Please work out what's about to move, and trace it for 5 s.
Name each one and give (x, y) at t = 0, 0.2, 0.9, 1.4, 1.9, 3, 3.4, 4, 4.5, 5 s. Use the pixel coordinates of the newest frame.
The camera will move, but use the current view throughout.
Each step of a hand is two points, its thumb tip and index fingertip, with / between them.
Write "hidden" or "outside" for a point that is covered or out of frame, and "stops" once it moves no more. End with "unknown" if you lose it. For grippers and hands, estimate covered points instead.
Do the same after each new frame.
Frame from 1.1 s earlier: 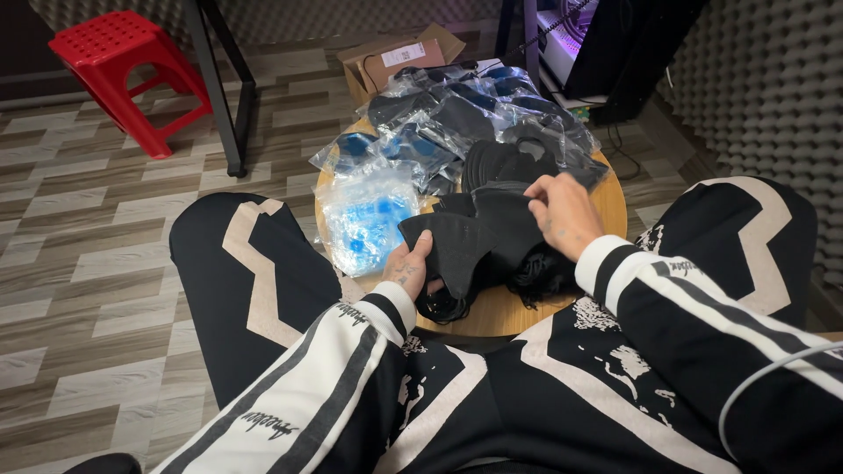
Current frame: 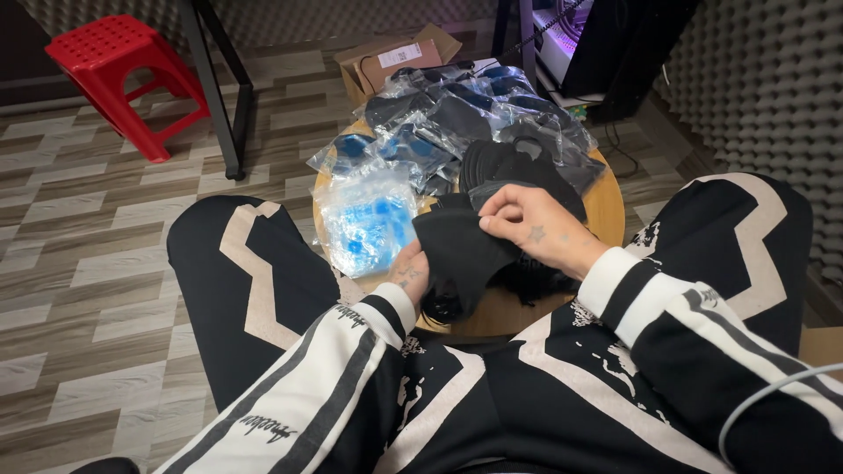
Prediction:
black face mask: (464, 250) (467, 249) (467, 247) (466, 245) (458, 245) (450, 247) (444, 240) hidden hidden hidden
black face mask: hidden hidden hidden hidden hidden (503, 224) (526, 208) (466, 246) (468, 252) (465, 243)
left hand: (446, 226)/(436, 231) (456, 223)/(457, 234) (444, 218)/(449, 241) (418, 199)/(446, 197) (431, 229)/(431, 242) (429, 229)/(425, 241) (421, 224)/(415, 235) (443, 221)/(444, 231) (445, 209)/(437, 240) (413, 200)/(435, 196)
right hand: (487, 224)/(484, 219) (494, 226)/(498, 221) (488, 228)/(487, 237) (489, 225)/(481, 249) (493, 217)/(498, 226) (528, 214)/(524, 200) (562, 179)/(558, 171) (494, 226)/(497, 218) (494, 231)/(499, 221) (493, 224)/(485, 242)

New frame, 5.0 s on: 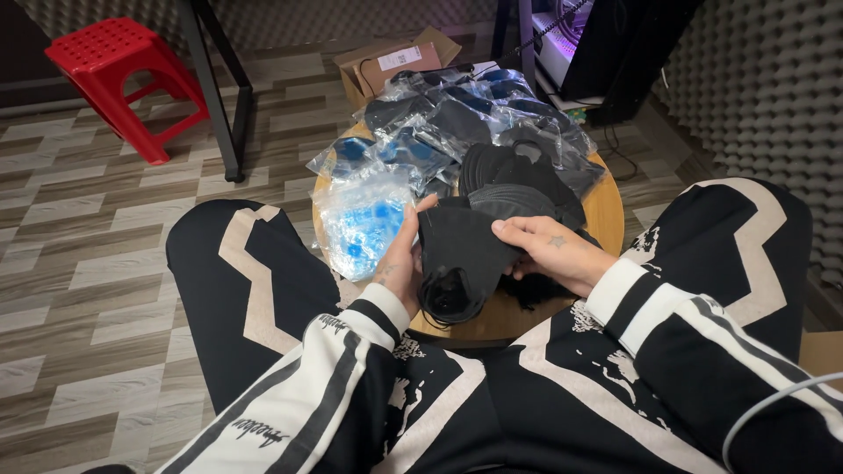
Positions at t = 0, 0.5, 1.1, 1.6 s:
stack of black face masks: (461, 258) (471, 264) (496, 240) (510, 232)
black face mask: (465, 245) (473, 253) (492, 232) (507, 222)
left hand: (413, 202)/(436, 198) (440, 220)/(448, 214) (442, 226)/(433, 224) (379, 239)/(355, 234)
right hand: (493, 226)/(485, 244) (491, 227)/(487, 241) (495, 225)/(497, 223) (519, 219)/(512, 221)

